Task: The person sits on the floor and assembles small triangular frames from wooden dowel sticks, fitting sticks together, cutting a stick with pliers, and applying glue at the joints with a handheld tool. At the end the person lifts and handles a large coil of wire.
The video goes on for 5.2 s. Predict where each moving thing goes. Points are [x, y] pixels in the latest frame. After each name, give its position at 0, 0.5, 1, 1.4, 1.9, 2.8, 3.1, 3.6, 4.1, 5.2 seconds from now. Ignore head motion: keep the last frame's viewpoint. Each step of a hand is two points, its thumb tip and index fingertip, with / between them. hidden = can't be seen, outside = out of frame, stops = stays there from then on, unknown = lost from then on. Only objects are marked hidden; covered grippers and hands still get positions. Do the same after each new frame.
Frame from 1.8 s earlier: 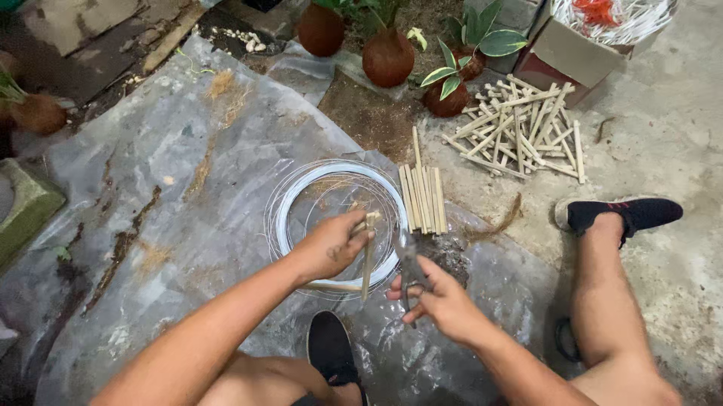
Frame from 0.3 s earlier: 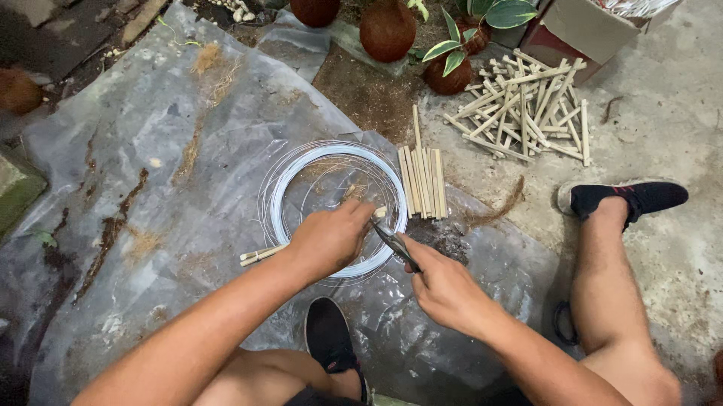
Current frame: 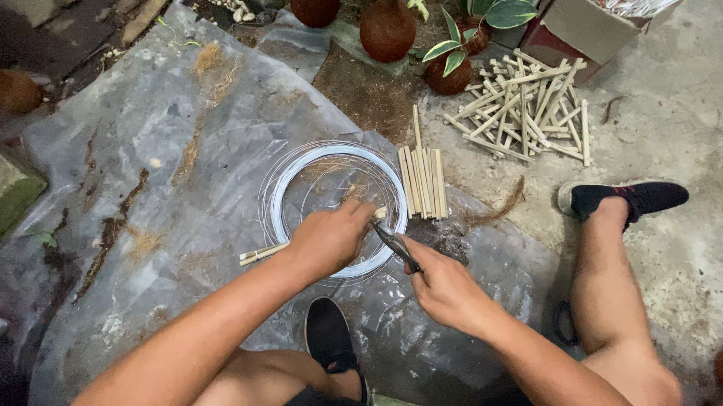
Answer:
triangular wooden stick frame: [282, 248] [283, 240] [279, 245] [276, 257] [276, 256] [288, 241] [278, 256] [282, 253] [297, 228] [302, 241]
grey metal pliers: [394, 245] [397, 249] [397, 277] [397, 243] [389, 235] [399, 267] [394, 265] [390, 238] [421, 235] [424, 215]
left hand: [359, 231]/[369, 209] [365, 227]/[371, 207] [372, 226]/[375, 208] [367, 221]/[365, 212] [355, 223]/[357, 212] [365, 228]/[369, 218] [362, 227]/[360, 223] [357, 223]/[360, 218] [395, 193]/[397, 179] [394, 202]/[392, 204]
right hand: [420, 274]/[401, 232] [407, 274]/[396, 273] [399, 296]/[380, 277] [411, 278]/[407, 228] [404, 272]/[407, 224] [403, 261]/[393, 274] [395, 282]/[380, 276] [403, 262]/[403, 223] [417, 244]/[398, 244] [450, 249]/[445, 198]

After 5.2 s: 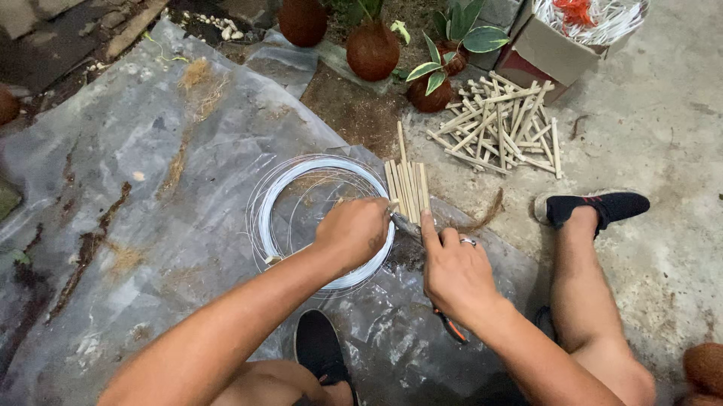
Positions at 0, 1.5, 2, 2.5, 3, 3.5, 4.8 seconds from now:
triangular wooden stick frame: [294, 255] [300, 253] [303, 251] [307, 246] [355, 284] [295, 257] [297, 255]
grey metal pliers: [410, 228] [413, 235] [410, 238] [429, 261] [411, 235] [408, 241] [416, 248]
left hand: [382, 217]/[380, 218] [379, 220]/[379, 217] [376, 226]/[379, 215] [395, 225]/[399, 210] [385, 227]/[383, 227] [378, 230]/[376, 228] [383, 230]/[382, 230]
right hand: [436, 260]/[430, 211] [427, 268]/[429, 226] [422, 265]/[420, 234] [425, 269]/[401, 265] [429, 268]/[427, 225] [419, 265]/[417, 246] [416, 270]/[403, 267]

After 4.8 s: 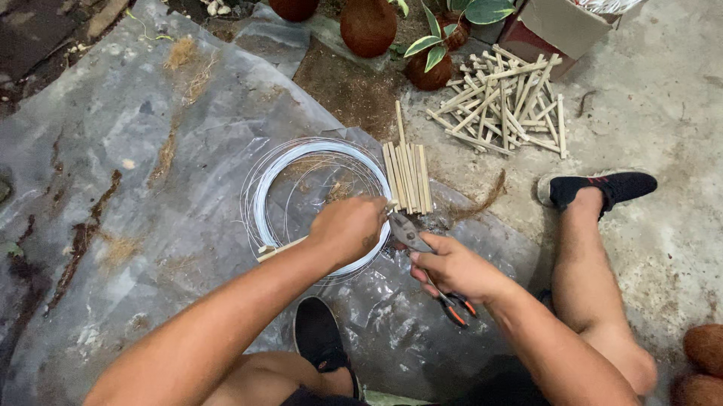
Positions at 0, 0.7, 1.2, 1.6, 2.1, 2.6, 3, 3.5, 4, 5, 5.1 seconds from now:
triangular wooden stick frame: [290, 245] [350, 273] [350, 243] [342, 259] [349, 262] [350, 268] [354, 268] [348, 259] [371, 288] [361, 293] [363, 293]
grey metal pliers: [412, 239] [486, 271] [496, 283] stops
orange and black wire cutters: [453, 306] [453, 306] [444, 293] [435, 250] [423, 242] [419, 236] [416, 230] [428, 225] [440, 264] [448, 235] [467, 235]
left hand: [379, 217]/[379, 217] [374, 216]/[373, 216] [368, 188]/[369, 180] [379, 189]/[383, 174] [383, 194]/[385, 178] [387, 196]/[388, 183] [389, 199]/[389, 184] [382, 199]/[389, 193] [390, 223]/[387, 229] [384, 237]/[380, 242] [384, 236]/[378, 244]
right hand: [414, 257]/[401, 254] [477, 281]/[491, 272] [438, 308]/[453, 284] [408, 272]/[401, 251] [387, 264]/[385, 230] [384, 258]/[383, 228] [387, 256]/[381, 237] [402, 243]/[401, 232] [398, 292]/[401, 264] [430, 258]/[444, 220] [428, 261]/[447, 224]

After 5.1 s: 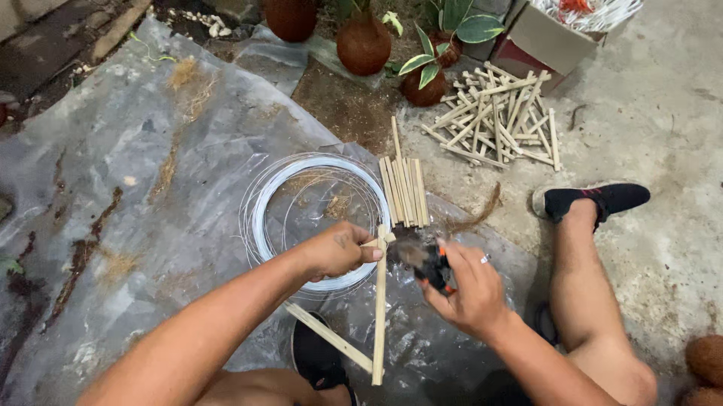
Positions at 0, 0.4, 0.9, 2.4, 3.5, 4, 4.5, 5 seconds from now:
triangular wooden stick frame: [359, 310] [358, 313] [356, 315] [367, 235] [368, 197] [331, 204] [322, 202] [175, 145]
orange and black wire cutters: [430, 263] [439, 265] [420, 260] [458, 286] hidden hidden hidden [457, 288]
left hand: [380, 253]/[374, 261] [383, 257]/[379, 262] [380, 259]/[377, 264] [347, 189]/[346, 200] [364, 208]/[342, 188] [392, 221]/[398, 228] [386, 214]/[392, 222] [276, 144]/[284, 155]
right hand: [423, 277]/[441, 240] [427, 277]/[443, 236] [426, 281]/[433, 240] [439, 282]/[461, 274] [433, 224]/[418, 217] [417, 221]/[394, 215] [409, 212]/[392, 212] [390, 150]/[382, 146]

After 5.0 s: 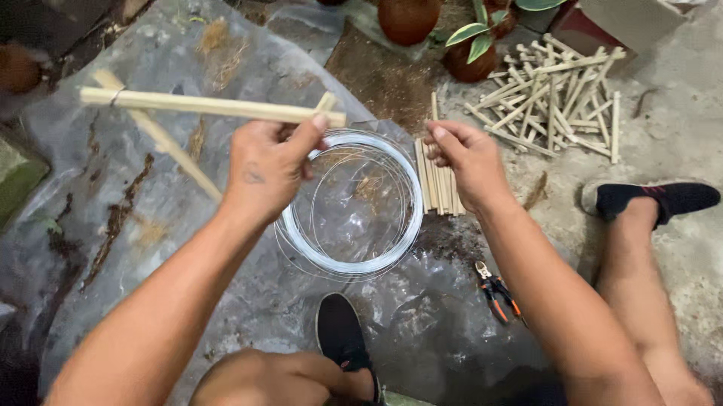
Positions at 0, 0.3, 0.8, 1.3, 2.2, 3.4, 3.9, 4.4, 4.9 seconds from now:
triangular wooden stick frame: [209, 118] [224, 233] [227, 278] [247, 280] [264, 261] [189, 209] [176, 218] [190, 213] [195, 201]
left hand: [318, 122]/[324, 134] [282, 210]/[291, 216] [244, 238]/[256, 241] [256, 229]/[267, 231] [279, 220]/[291, 223] [237, 167]/[253, 170] [217, 200]/[233, 197] [228, 198]/[244, 195] [248, 183]/[263, 182]
right hand: [438, 132]/[428, 127] [426, 214]/[424, 214] [404, 237]/[403, 236] [409, 238]/[406, 237] [407, 249]/[405, 250] [382, 237]/[376, 224] [318, 245]/[315, 243] [318, 248]/[317, 249] [357, 110]/[352, 104]

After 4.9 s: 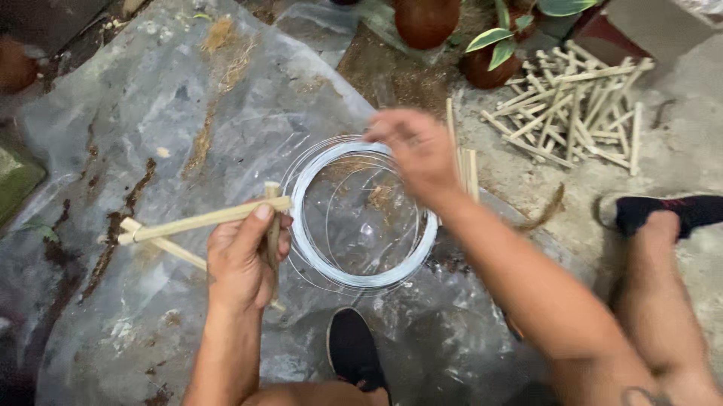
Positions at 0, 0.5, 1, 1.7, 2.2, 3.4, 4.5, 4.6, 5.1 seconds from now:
triangular wooden stick frame: [206, 229] [325, 221] [332, 219] [332, 223] stops
short piece of thin wire: hidden [442, 230] [414, 223] [416, 223] [435, 215] [423, 218] [410, 228] stops
left hand: [262, 209]/[277, 206] [404, 209]/[408, 217] [407, 214]/[413, 223] [407, 217]/[413, 226] [413, 226]/[414, 228] [409, 225]/[414, 232] [403, 217]/[405, 226] [403, 218]/[407, 226] [403, 221]/[409, 232]
right hand: [378, 132]/[372, 126] [453, 244]/[447, 232] [423, 243]/[417, 231] [424, 241]/[414, 229] [445, 219]/[439, 212] [431, 216]/[425, 217] [418, 246]/[415, 238] [422, 243]/[412, 237] [419, 242]/[411, 235]

